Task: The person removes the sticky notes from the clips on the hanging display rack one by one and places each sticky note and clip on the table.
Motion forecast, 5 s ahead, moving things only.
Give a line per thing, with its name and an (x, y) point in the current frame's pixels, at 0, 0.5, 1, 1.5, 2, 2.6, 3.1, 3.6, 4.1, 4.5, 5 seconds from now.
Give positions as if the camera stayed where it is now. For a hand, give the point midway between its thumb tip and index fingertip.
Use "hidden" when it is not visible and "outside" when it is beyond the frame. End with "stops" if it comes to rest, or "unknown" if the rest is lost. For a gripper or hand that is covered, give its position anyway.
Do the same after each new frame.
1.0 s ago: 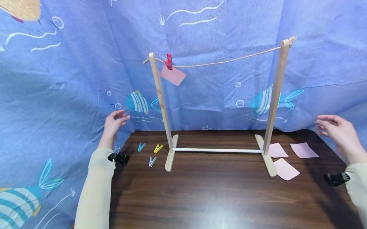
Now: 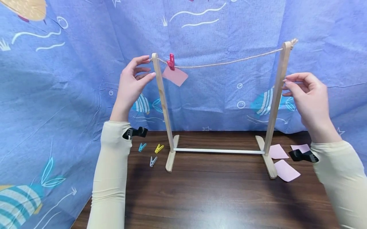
red plastic clothespin: (171, 62) (171, 62) (171, 62) (171, 62) (173, 60) (178, 61) (178, 66) (182, 66) (181, 59) (177, 56) hidden
pink sticky note: (175, 76) (175, 76) (175, 76) (175, 76) (175, 76) (184, 79) (185, 82) (188, 83) (194, 86) (201, 84) hidden
left hand: (151, 63) (164, 58) (172, 59) (172, 57) (175, 57) (180, 55) (178, 59) (182, 61) (180, 55) (176, 52) unknown
right hand: (287, 79) (249, 79) (224, 81) (208, 81) (194, 78) (193, 75) (192, 78) (196, 79) (203, 81) (210, 79) unknown

